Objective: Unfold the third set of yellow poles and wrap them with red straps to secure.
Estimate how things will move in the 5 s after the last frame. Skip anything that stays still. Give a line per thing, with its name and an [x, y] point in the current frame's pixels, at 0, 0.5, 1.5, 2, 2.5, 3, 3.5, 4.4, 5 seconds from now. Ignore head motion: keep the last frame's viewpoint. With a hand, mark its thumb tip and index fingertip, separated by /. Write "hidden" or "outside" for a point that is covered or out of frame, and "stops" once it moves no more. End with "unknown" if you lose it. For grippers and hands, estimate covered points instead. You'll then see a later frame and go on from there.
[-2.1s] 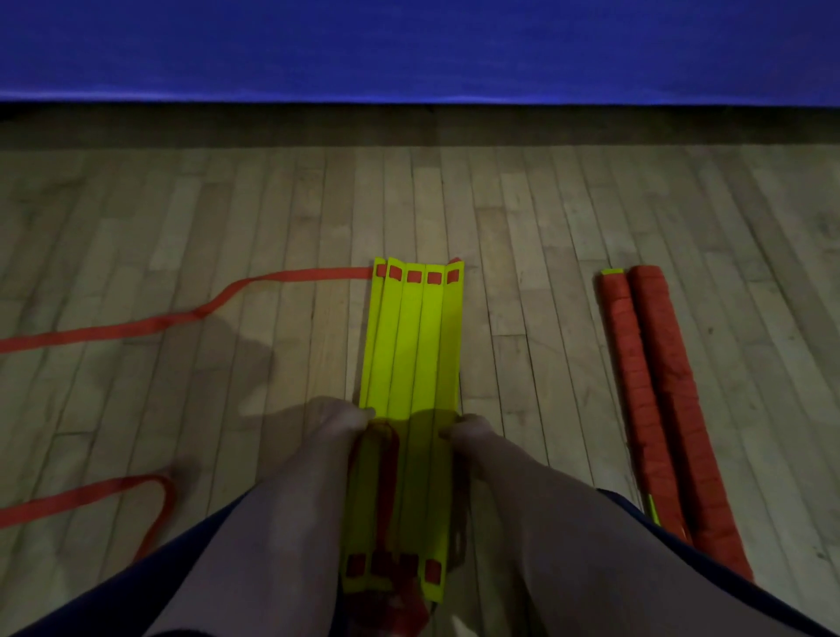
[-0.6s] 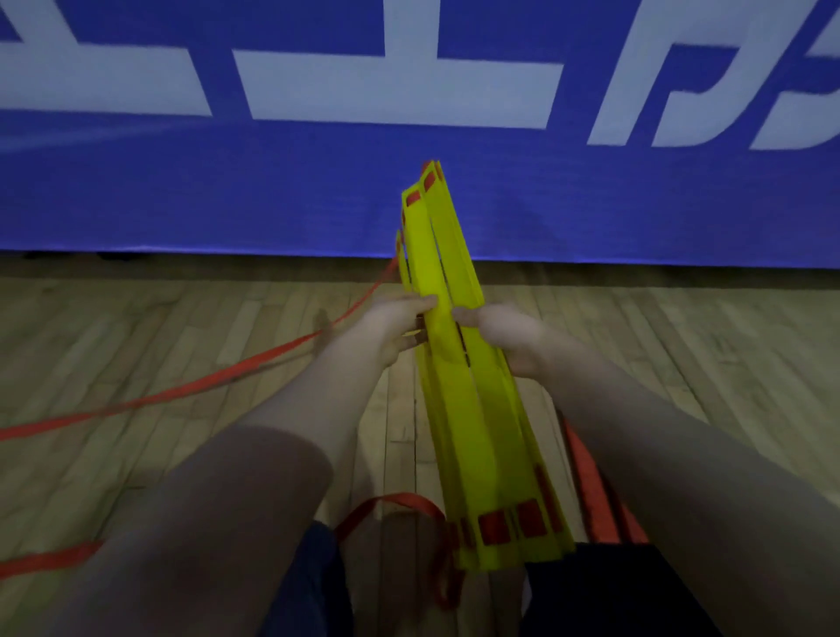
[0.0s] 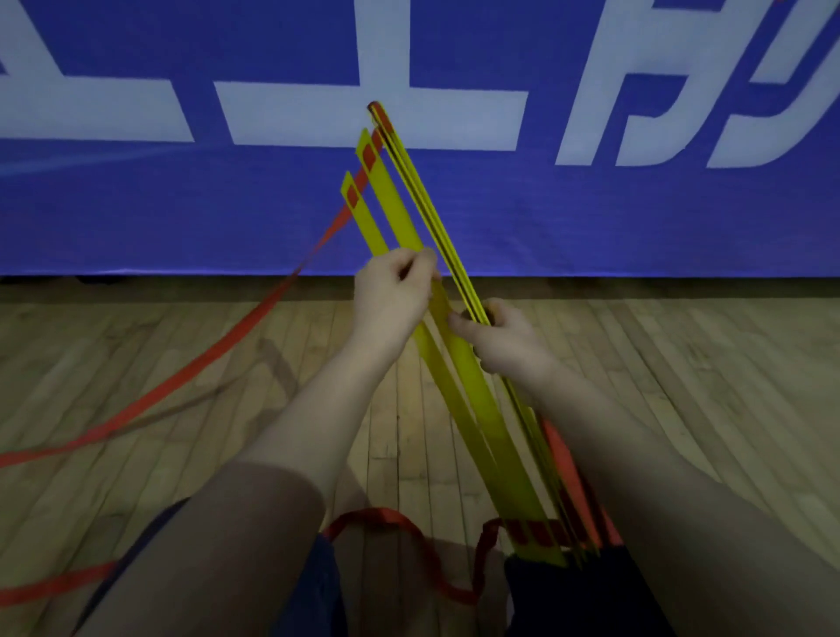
bundle of yellow flat poles: [450, 322] [466, 318] [478, 342] [457, 339] [459, 343] [470, 337] [465, 334] [443, 301] [372, 288]
left hand: [432, 250]/[437, 278] [445, 253]/[436, 272] [437, 246]/[429, 277] [439, 250]/[451, 276] [427, 273]/[435, 278] [436, 262]/[449, 283] [439, 285]/[430, 284] [459, 246]/[450, 258] [390, 254]/[377, 270]
right hand: [446, 313]/[456, 316] [460, 305]/[465, 322] [475, 329]/[470, 339] [446, 313]/[445, 328] [441, 323]/[427, 319] [452, 313]/[460, 331] [453, 303]/[456, 328] [423, 356]/[432, 343] [506, 348]/[491, 411]

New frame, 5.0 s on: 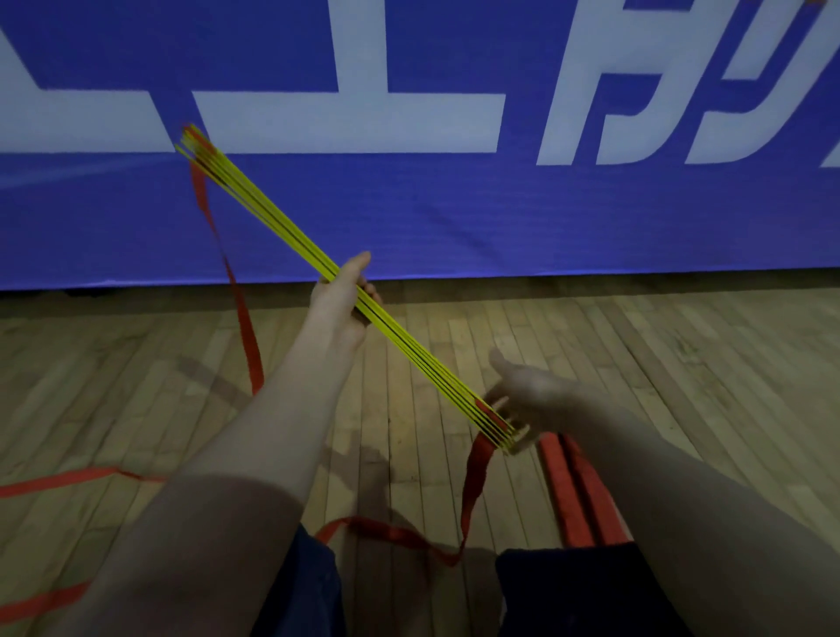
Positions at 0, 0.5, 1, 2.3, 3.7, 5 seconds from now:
bundle of yellow flat poles: [350, 292] [341, 289] [441, 292] [483, 273] [439, 315] [526, 375]
long red strap: [249, 348] [249, 348] [249, 348] [413, 285] [379, 246] [432, 257]
left hand: [368, 257]/[355, 274] [359, 254]/[357, 274] [447, 258]/[469, 302] [413, 288]/[449, 329] [422, 210]/[417, 234] [481, 316]/[458, 315]
right hand: [486, 347]/[474, 411] [492, 341]/[469, 392] [453, 362]/[453, 351] [457, 343]/[479, 331] [405, 374]/[417, 345] [485, 303]/[487, 306]

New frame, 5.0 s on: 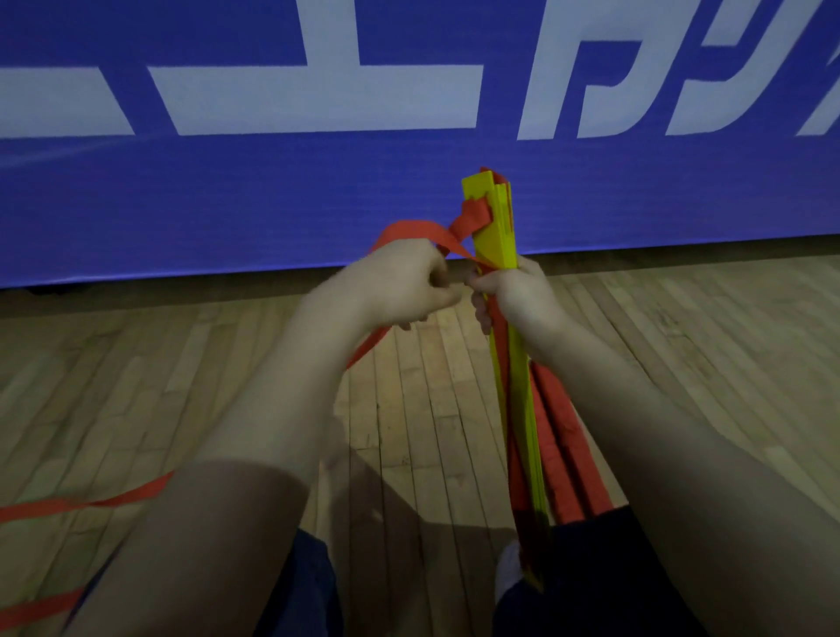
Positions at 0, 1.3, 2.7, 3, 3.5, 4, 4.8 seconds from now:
bundle of yellow flat poles: [512, 355] [511, 354] [467, 356] [459, 351] [468, 359] [479, 370] [476, 349]
long red strap: [407, 232] [416, 284] [385, 302] [389, 304] [378, 309] [378, 320] [364, 306]
left hand: [464, 296]/[440, 296] [448, 246]/[442, 247] [410, 200]/[426, 218] [462, 194]/[451, 212] [469, 200]/[443, 152] [472, 191]/[460, 162] [414, 206]/[411, 184]
right hand: [468, 283]/[470, 286] [461, 297]/[468, 295] [447, 245]/[439, 281] [457, 232]/[423, 256] [406, 276]/[419, 285] [419, 279]/[435, 286] [432, 269]/[431, 257]

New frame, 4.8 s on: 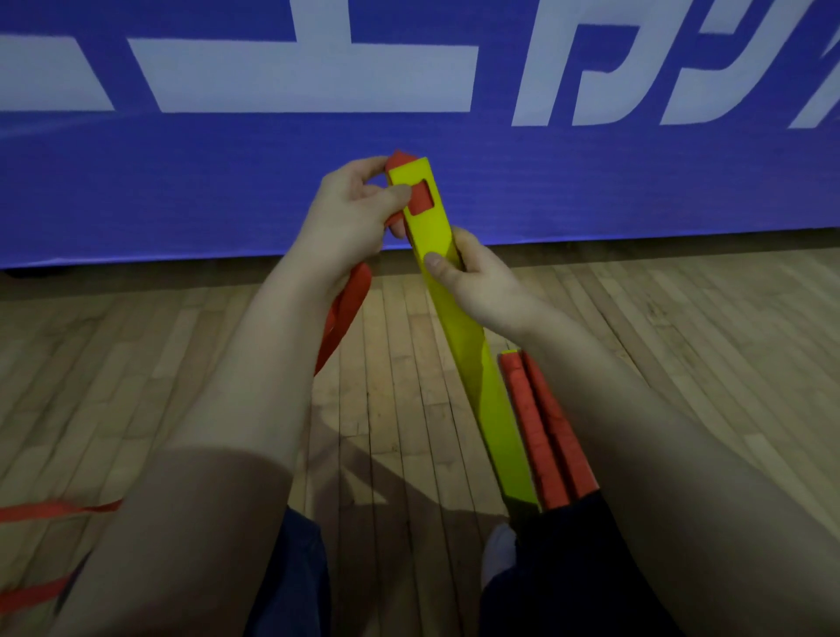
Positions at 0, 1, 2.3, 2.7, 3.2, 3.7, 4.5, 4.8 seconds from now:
bundle of yellow flat poles: [466, 335] [434, 343] [491, 324] [503, 329] [509, 338] [481, 338] [478, 320] [477, 326]
long red strap: [352, 289] [357, 289] [375, 226] [394, 244] [413, 255] [407, 201] [387, 231] [389, 250]
left hand: [405, 188]/[402, 165] [413, 179]/[396, 197] [418, 198]/[399, 221] [415, 209]/[419, 244] [445, 215]/[448, 245] [447, 181]/[416, 218] [420, 195]/[417, 221] [447, 182]/[434, 220]
right hand: [423, 253]/[422, 241] [402, 243]/[425, 262] [448, 215]/[437, 228] [463, 212]/[463, 226] [460, 227]/[469, 223] [426, 243]/[445, 206] [435, 230]/[456, 240] [431, 247]/[441, 227]

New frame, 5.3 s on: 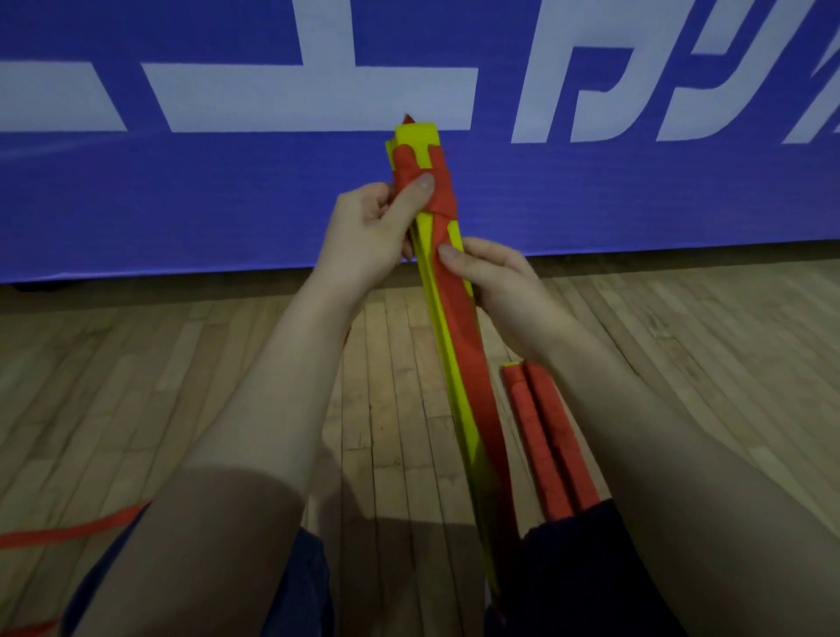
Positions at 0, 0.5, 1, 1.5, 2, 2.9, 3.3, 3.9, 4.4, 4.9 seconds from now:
bundle of yellow flat poles: [459, 335] [487, 310] [518, 316] [521, 326] [479, 336] [468, 305] [517, 299] [506, 301] [500, 300] [492, 299]
long red strap: [409, 190] [392, 219] [410, 243] [428, 258] [410, 302] [385, 233] [413, 226] [430, 233] [412, 223] [413, 254]
left hand: [425, 177]/[419, 220] [422, 224]/[410, 227] [428, 233]/[418, 261] [440, 232]/[442, 257] [451, 235]/[450, 282] [433, 195]/[425, 231] [423, 221]/[421, 245] [428, 240]/[437, 258] [407, 224]/[412, 247] [437, 228]/[436, 258]
right hand: [436, 250]/[422, 250] [458, 231]/[454, 245] [486, 224]/[487, 239] [473, 230]/[492, 246] [431, 293]/[443, 234] [426, 279]/[421, 310] [470, 261]/[468, 292] [457, 263]/[476, 273] [473, 268]/[467, 270] [447, 274]/[475, 264]

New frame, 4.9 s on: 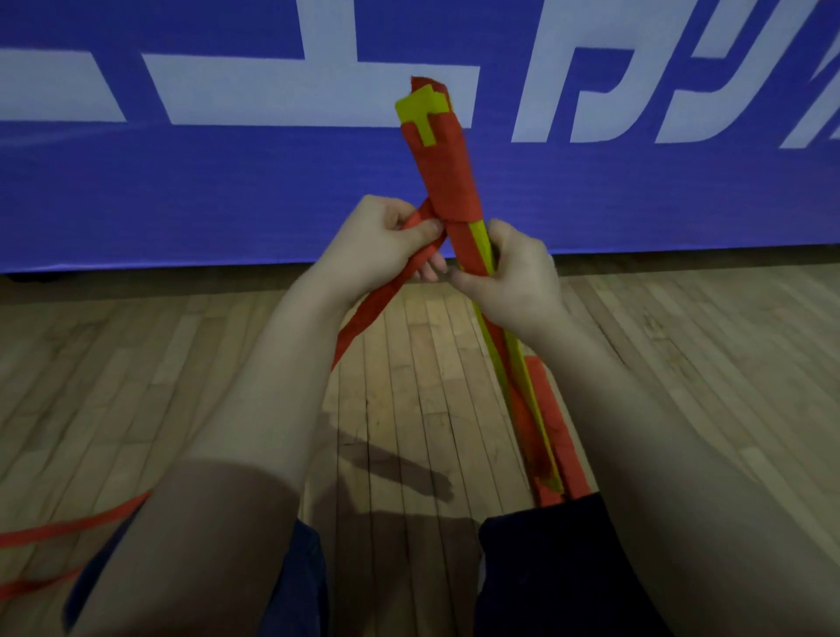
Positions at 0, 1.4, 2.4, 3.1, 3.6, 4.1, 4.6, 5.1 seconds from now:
bundle of yellow flat poles: [491, 296] [500, 291] [493, 297] [461, 301] [484, 282] [508, 271] [468, 292] [480, 294]
long red strap: [413, 250] [399, 260] [440, 264] [382, 261] [387, 249] [419, 233] [400, 214] [399, 223]
left hand: [437, 224]/[436, 254] [442, 237]/[438, 248] [446, 236]/[462, 257] [411, 195]/[414, 245] [423, 210]/[421, 237] [422, 226]/[432, 244] [438, 193]/[411, 248] [429, 217]/[410, 246]
right hand: [446, 270]/[474, 260] [471, 286]/[450, 297] [464, 267]/[475, 267] [439, 279]/[436, 284] [464, 265]/[449, 264] [483, 254]/[480, 231] [449, 276]/[456, 213] [428, 289]/[448, 282]

